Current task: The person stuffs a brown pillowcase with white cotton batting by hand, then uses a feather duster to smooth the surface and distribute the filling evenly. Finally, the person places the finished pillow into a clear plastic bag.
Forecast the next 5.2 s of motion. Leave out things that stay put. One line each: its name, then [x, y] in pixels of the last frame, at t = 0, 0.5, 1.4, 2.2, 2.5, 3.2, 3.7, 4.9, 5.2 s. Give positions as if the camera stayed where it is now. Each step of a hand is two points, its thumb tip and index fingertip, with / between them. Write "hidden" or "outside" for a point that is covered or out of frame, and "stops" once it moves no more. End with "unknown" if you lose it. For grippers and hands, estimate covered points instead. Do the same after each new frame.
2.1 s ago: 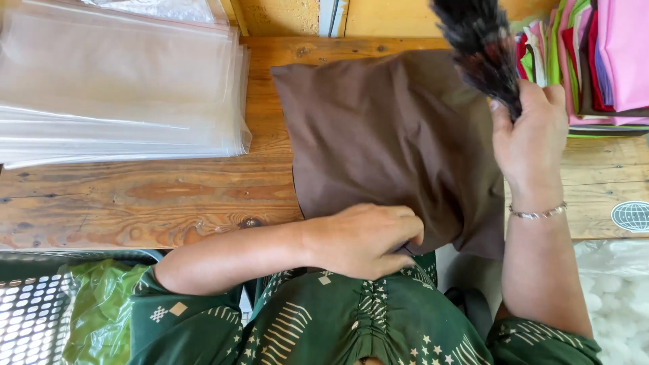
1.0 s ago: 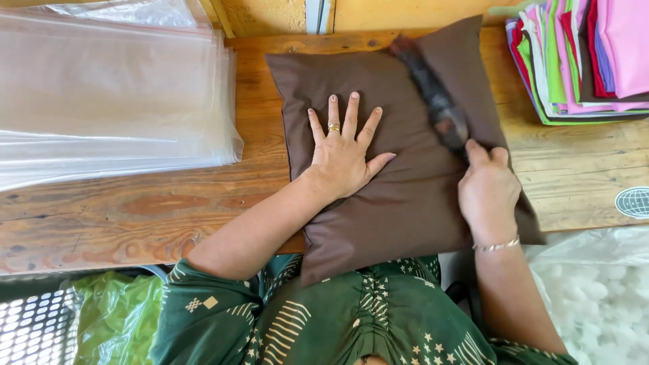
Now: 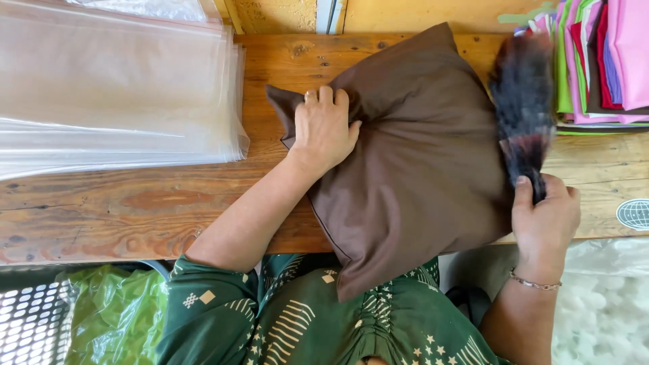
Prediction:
brown pillow: [401, 157] [400, 158] [410, 133] [401, 158] [396, 153] [379, 163] [384, 152] [365, 159] [381, 148]
black feather duster: [524, 112] [490, 72] [528, 117] [422, 124] [526, 106] [533, 121] stops
left hand: [359, 123]/[338, 106] [340, 93]/[324, 99] [395, 152]/[391, 103] [403, 138]/[382, 96] [384, 152]/[384, 114] [390, 153]/[367, 142] [380, 145]/[378, 136] [373, 86]/[352, 67] [379, 114]/[383, 87]
right hand: [525, 180]/[535, 179] [502, 146]/[512, 135] [552, 190]/[549, 170] [478, 196]/[471, 173] [528, 175]/[544, 155] [446, 165]/[466, 151] [451, 133]/[459, 123] [386, 123]/[390, 121] [434, 112]/[431, 70]

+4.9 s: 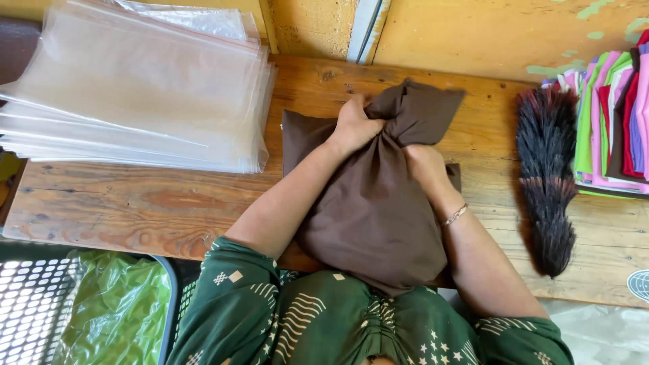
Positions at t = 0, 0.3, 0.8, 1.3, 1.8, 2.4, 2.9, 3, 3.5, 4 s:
brown pillow: [375, 188] [391, 183] [383, 193] [388, 188] [390, 188] [389, 188] [388, 190] [384, 199] [385, 197] [385, 192]
left hand: [392, 121]/[375, 99] [394, 151]/[401, 126] [408, 156]/[408, 129] [405, 141]/[408, 113] [414, 127]/[413, 81] [425, 118]/[421, 99] [417, 117]/[403, 94] [431, 151]/[426, 128] [415, 139]/[409, 129] [395, 126]/[402, 114]
right hand: [401, 155]/[405, 154] [448, 156]/[450, 116] [418, 151]/[415, 122] [429, 135]/[433, 120] [432, 149]/[441, 112] [443, 124]/[445, 107] [433, 148]/[429, 130] [420, 156]/[413, 141] [416, 156]/[421, 119] [421, 129]/[418, 120]

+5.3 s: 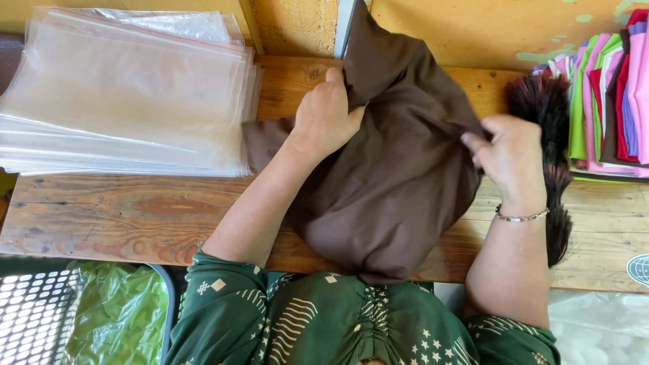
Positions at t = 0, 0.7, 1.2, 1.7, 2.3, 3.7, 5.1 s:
brown pillow: [383, 157] [360, 157] [360, 159] [392, 161] [387, 158] [397, 161] [358, 201]
left hand: [361, 109]/[338, 93] [388, 173]/[386, 144] [399, 168]/[402, 135] [406, 156]/[397, 95] [410, 163]/[402, 121] [365, 106]/[352, 112] [377, 161]/[379, 118]
right hand: [463, 138]/[479, 148] [377, 151]/[382, 138] [373, 165]/[370, 155] [492, 95]/[494, 97] [443, 117]/[471, 94] [476, 126]/[491, 98] [375, 160]/[381, 150]

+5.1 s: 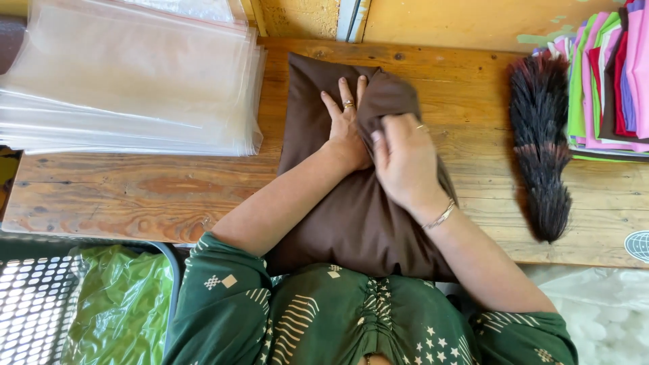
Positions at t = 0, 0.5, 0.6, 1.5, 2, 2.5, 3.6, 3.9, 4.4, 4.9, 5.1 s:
brown pillow: [360, 177] [380, 169] [368, 174] [362, 175] [380, 166] [395, 159] [382, 155] [369, 171] [390, 154] [363, 165] [377, 161]
left hand: [379, 138]/[380, 96] [380, 151]/[383, 110] [380, 148]/[379, 120] [380, 151]/[375, 131] [369, 131]/[353, 115] [367, 168]/[351, 154] [349, 122]/[332, 83] [365, 119]/[346, 81] [361, 99]/[350, 64] [367, 149]/[368, 109] [380, 134]/[371, 99]
right hand: [377, 134]/[384, 125] [428, 100]/[457, 58] [407, 107]/[414, 83] [383, 146]/[395, 145] [449, 182]/[465, 135] [467, 69]/[489, 42] [468, 108]/[484, 100] [372, 110]/[394, 82] [454, 106]/[492, 71] [363, 149]/[365, 143] [433, 104]/[433, 88]

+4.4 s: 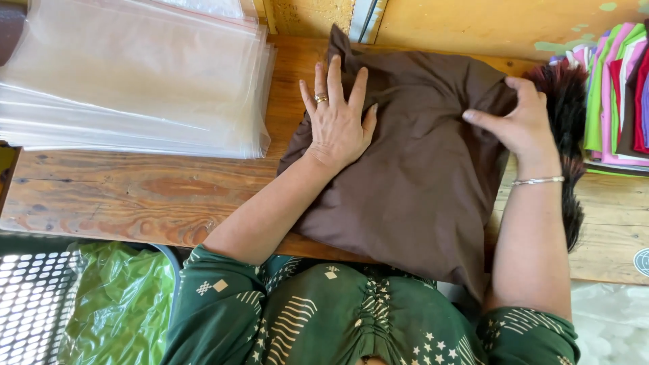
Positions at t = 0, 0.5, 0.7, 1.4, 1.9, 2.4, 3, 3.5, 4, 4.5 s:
brown pillow: [401, 162] [372, 173] [386, 168] [392, 166] [369, 125] [376, 120] [387, 142] [383, 147] [399, 148] [396, 149]
black feather duster: [566, 152] [566, 152] [566, 152] [566, 152] [566, 152] [566, 152] [566, 152] [550, 132] [432, 127] [388, 147]
left hand: [373, 106]/[364, 70] [377, 156]/[379, 115] [391, 142]/[382, 105] [375, 120]/[357, 112] [391, 136]/[382, 100] [392, 156]/[382, 116] [378, 152]/[380, 146] [408, 182]/[378, 118] [423, 218]/[428, 165] [421, 215]/[392, 179]
right hand: [468, 116]/[509, 81] [373, 157]/[376, 152] [446, 112]/[447, 96] [462, 107]/[468, 86] [435, 153]/[460, 160] [451, 143]/[456, 133] [467, 172]/[477, 176] [551, 186]/[561, 165] [470, 148]/[458, 133] [437, 180]/[424, 166]

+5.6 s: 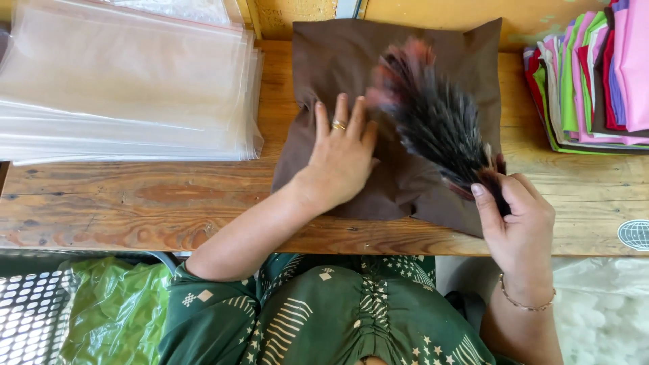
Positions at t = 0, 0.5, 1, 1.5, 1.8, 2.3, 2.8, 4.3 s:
brown pillow: [396, 124] [403, 130] [402, 132] [398, 146] [394, 142] [396, 147] [395, 140] [382, 141]
black feather duster: [441, 127] [490, 95] [473, 99] [372, 119] [488, 82] [431, 124] [435, 132] [463, 80]
left hand: [376, 161]/[371, 124] [413, 194]/[411, 140] [407, 197]/[398, 148] [384, 162]/[364, 138] [386, 153]/[369, 104] [365, 128]/[360, 67] [351, 140]/[369, 108] [396, 162]/[391, 120]
right hand: [481, 186]/[482, 175] [511, 123]/[511, 116] [502, 129]/[494, 111] [419, 150]/[407, 136] [511, 127]/[508, 118] [461, 183]/[472, 169] [448, 203]/[455, 191] [478, 109]/[475, 96]

